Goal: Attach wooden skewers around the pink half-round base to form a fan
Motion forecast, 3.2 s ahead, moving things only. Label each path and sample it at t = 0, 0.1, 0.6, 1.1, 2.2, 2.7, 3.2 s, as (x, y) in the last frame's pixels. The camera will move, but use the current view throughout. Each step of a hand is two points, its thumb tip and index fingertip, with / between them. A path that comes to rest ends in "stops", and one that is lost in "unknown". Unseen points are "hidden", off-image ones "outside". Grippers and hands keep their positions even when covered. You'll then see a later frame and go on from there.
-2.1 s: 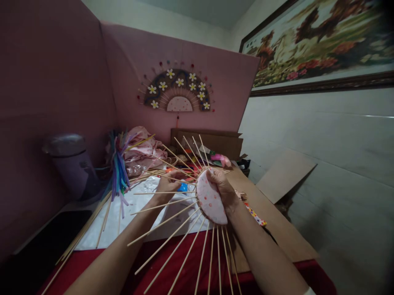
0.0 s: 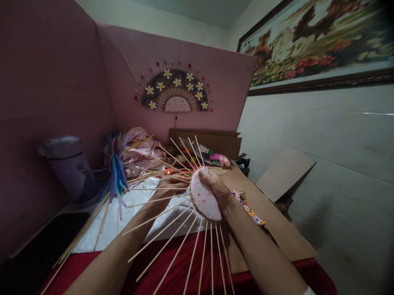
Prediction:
left hand: (190, 184)/(193, 181) (190, 185)/(193, 181) (191, 188)/(192, 185) (190, 188)/(191, 185) (189, 189)/(191, 186) (172, 173)/(170, 176) (155, 158)/(151, 168)
right hand: (199, 172)/(198, 176) (198, 172)/(198, 176) (203, 171)/(203, 172) (203, 171)/(203, 173) (205, 172)/(204, 173) (207, 169)/(208, 170) (204, 172)/(206, 172)

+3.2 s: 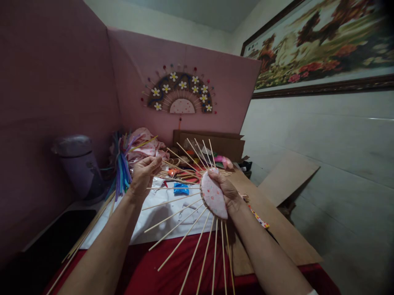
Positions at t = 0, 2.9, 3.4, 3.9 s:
left hand: (163, 158)/(157, 168) (197, 188)/(202, 186) (203, 189)/(204, 190) (173, 172)/(172, 172)

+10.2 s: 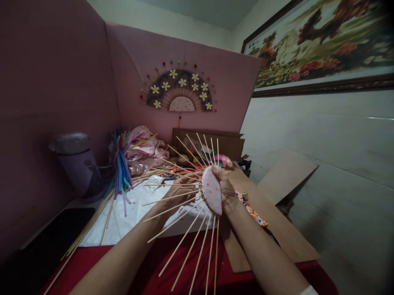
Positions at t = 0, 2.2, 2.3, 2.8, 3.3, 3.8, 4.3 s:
pink half-round fan base with wooden skewers: (212, 190) (212, 190) (212, 190) (212, 189) (213, 187) (209, 181) (208, 179)
left hand: (200, 192)/(202, 177) (201, 192)/(202, 176) (200, 192)/(201, 176) (205, 189)/(206, 182) (202, 184)/(202, 195) (198, 179)/(199, 188) (194, 180)/(197, 179)

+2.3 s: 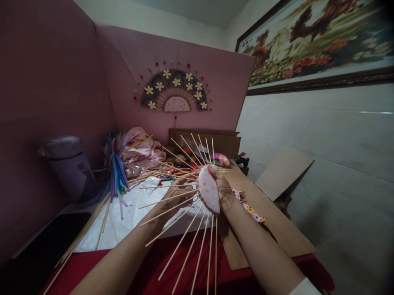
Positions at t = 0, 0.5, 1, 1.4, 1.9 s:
pink half-round fan base with wooden skewers: (209, 189) (209, 188) (210, 186) (205, 180) (204, 179)
left hand: (196, 192)/(197, 176) (200, 189)/(202, 181) (198, 184)/(198, 195) (194, 179)/(195, 188) (190, 180)/(193, 179)
right hand: (208, 167)/(207, 170) (210, 166)/(208, 168) (211, 166)/(210, 168) (208, 167)/(202, 168) (203, 173)/(200, 171)

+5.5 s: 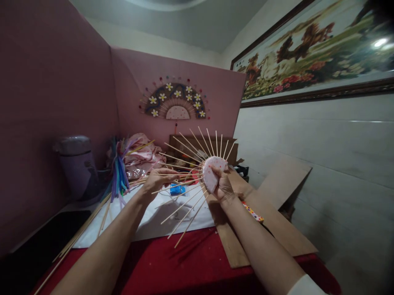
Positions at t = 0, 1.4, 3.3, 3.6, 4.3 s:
left hand: (179, 178)/(180, 175) (178, 180)/(176, 182) (157, 166)/(155, 167) (166, 180)/(162, 183) (191, 208)/(191, 210)

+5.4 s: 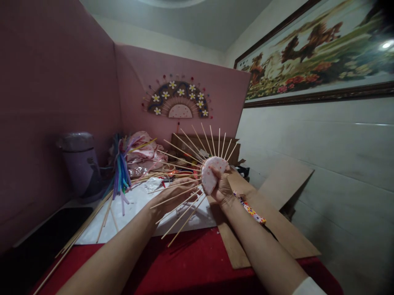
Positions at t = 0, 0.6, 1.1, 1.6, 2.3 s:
left hand: (200, 186)/(201, 185) (196, 184)/(199, 176) (195, 183)/(201, 177) (184, 177)/(177, 182) (169, 169)/(167, 171)

